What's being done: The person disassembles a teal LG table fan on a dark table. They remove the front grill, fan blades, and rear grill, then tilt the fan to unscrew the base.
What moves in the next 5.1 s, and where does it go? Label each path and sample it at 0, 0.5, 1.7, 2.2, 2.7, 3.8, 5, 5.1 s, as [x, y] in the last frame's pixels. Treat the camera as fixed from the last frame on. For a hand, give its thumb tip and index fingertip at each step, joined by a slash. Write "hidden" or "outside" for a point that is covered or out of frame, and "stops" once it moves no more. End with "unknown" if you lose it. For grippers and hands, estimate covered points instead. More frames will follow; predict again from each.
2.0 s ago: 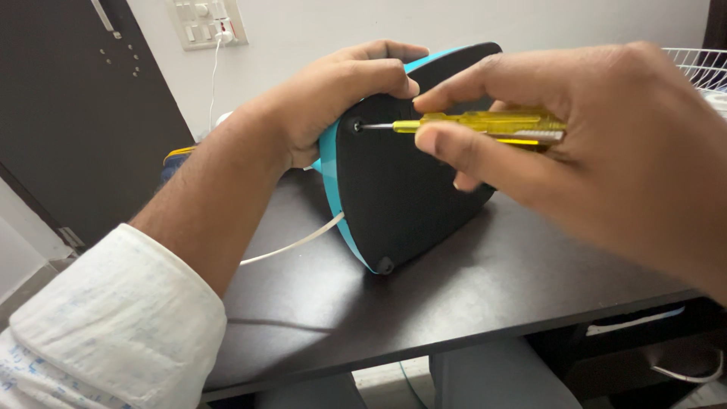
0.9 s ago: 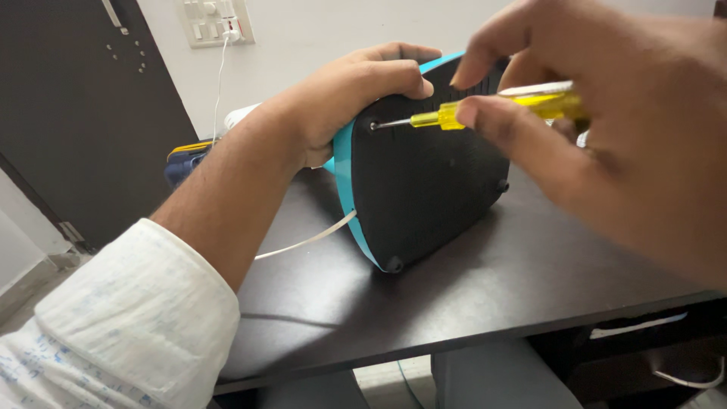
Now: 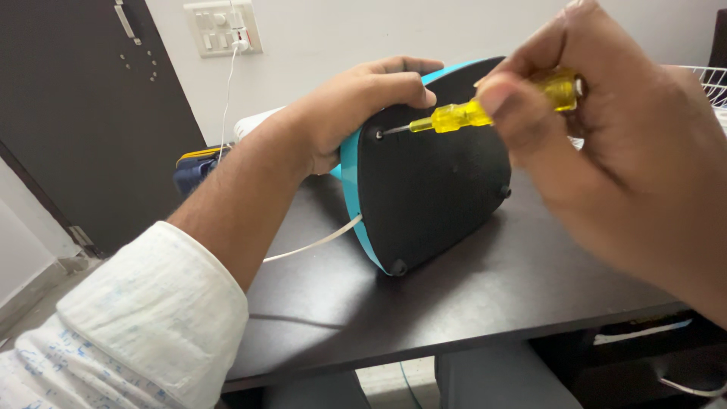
yellow screwdriver: [477, 111] [476, 129] [481, 131] [483, 121] [488, 112] [482, 121] [489, 106] [488, 108]
left hand: [428, 100]/[449, 75] [426, 99]/[448, 76] [427, 99]/[448, 77] [428, 100]/[447, 77] [428, 100]/[447, 75] [426, 99]/[445, 74] [375, 149]/[391, 114] [377, 151]/[390, 115]
right hand: [497, 96]/[509, 88] [517, 115]/[512, 87] [521, 124]/[528, 66] [531, 118]/[517, 101] [537, 105]/[535, 60] [523, 135]/[520, 81] [505, 115]/[522, 63] [503, 113]/[521, 66]

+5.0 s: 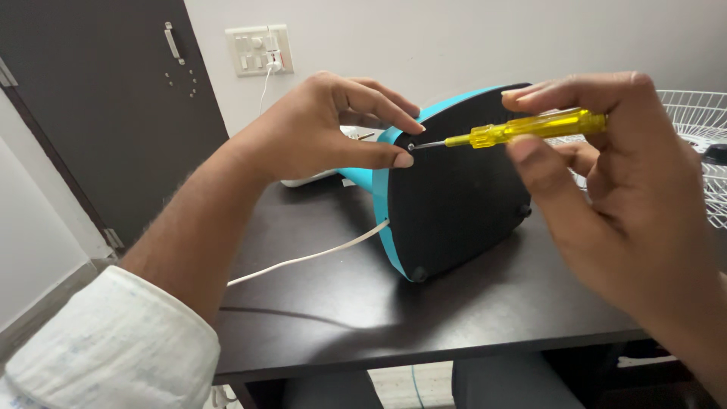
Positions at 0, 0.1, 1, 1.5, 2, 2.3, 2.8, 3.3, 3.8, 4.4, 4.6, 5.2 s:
yellow screwdriver: [508, 133] [507, 135] [527, 139] [512, 188] [483, 193] [480, 198] [486, 188] [504, 184] [619, 203] [634, 225] [636, 225] [640, 224]
teal table fan body with black base: [452, 184] [451, 184] [449, 187] [450, 189] [450, 191] [454, 190] [455, 190] [449, 186] [451, 187] [435, 194] stops
black rubber foot with screw: [408, 145] [408, 145] [406, 150] [408, 151] [408, 151] [411, 149] [419, 150] [442, 152] [577, 213] [604, 234] stops
left hand: [401, 167]/[415, 135] [402, 168]/[414, 136] [406, 168]/[405, 139] [412, 171]/[411, 143] [413, 168]/[425, 140] [410, 162]/[425, 134] [419, 164]/[428, 136] [437, 178]/[450, 95] [476, 104]/[447, 64] [488, 128]/[451, 105] [482, 136]/[449, 101] [474, 148]/[448, 101]
right hand: [522, 142]/[539, 97] [520, 139]/[538, 99] [541, 135]/[571, 90] [456, 155]/[440, 148] [425, 159]/[421, 163] [432, 150]/[423, 157] [430, 157]/[428, 157] [458, 154]/[451, 163] [579, 221]/[589, 215] [604, 246]/[614, 232] [605, 248]/[615, 231] [612, 252]/[619, 227]

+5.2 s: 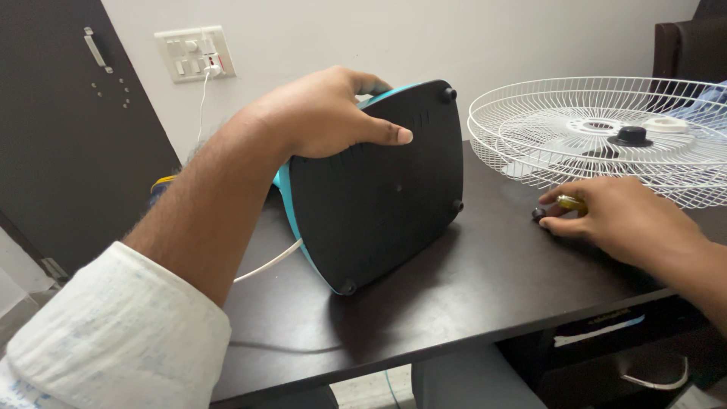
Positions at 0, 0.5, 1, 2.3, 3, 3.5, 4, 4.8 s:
yellow screwdriver: [570, 203] [605, 155] [524, 125] [489, 127] [497, 117] [502, 112] [504, 121] [481, 118]
teal table fan body with black base: [375, 189] [356, 194] [341, 198] [350, 201] stops
left hand: [403, 143]/[380, 97] [383, 151]/[370, 101] [371, 141]/[348, 111] [401, 144]/[364, 94] [397, 143]/[376, 100] [395, 145]/[372, 98] [395, 146]/[372, 100] [394, 147]/[370, 105]
right hand: [548, 231]/[554, 207] [615, 109]/[589, 139] [512, 123]/[520, 118] [503, 132]/[500, 145] [483, 131]/[490, 118] [527, 106]/[498, 111] [518, 105]/[484, 136] [495, 124]/[492, 122]

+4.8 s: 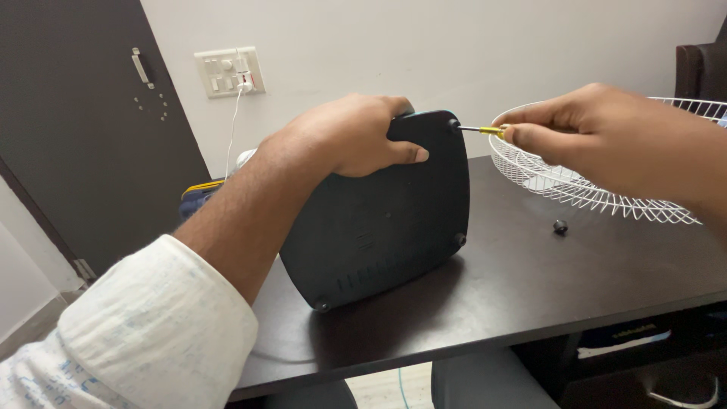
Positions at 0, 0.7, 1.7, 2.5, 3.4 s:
yellow screwdriver: [505, 133] [517, 133] [527, 145] [512, 139] [522, 142]
left hand: [420, 160]/[398, 120] [429, 156]/[408, 110] [465, 123]/[487, 129] [458, 137]/[487, 106] [448, 135]/[459, 110]
right hand: [519, 140]/[516, 137] [532, 136]/[517, 123] [552, 122]/[504, 163] [524, 144]/[517, 157] [538, 131]/[557, 176]

